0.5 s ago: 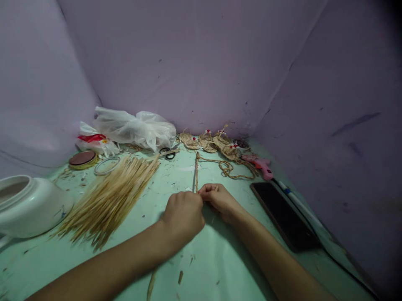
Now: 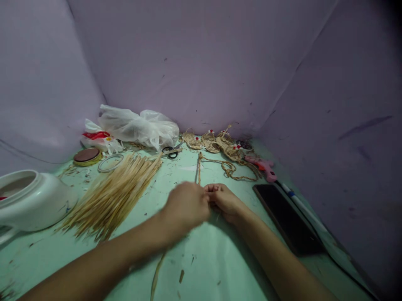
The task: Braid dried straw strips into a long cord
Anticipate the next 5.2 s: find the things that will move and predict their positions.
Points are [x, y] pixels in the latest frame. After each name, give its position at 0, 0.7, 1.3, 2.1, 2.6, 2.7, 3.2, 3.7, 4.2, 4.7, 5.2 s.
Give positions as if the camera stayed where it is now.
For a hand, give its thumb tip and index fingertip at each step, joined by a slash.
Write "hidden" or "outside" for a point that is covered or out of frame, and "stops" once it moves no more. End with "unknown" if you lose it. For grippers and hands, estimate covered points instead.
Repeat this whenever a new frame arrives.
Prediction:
braided straw cord with loose ends: [199, 180] [200, 184] [199, 184] [199, 184] [203, 200] [201, 201] [194, 181] [198, 181] stops
single dried straw strip: hidden hidden hidden hidden [152, 160] [157, 157] [196, 137] [226, 211] [205, 197] [201, 196] [178, 228]
right hand: [201, 198]/[202, 197] [200, 195]/[201, 196] [201, 201]/[201, 200] [222, 171]/[219, 171] [160, 160]/[161, 162] unknown

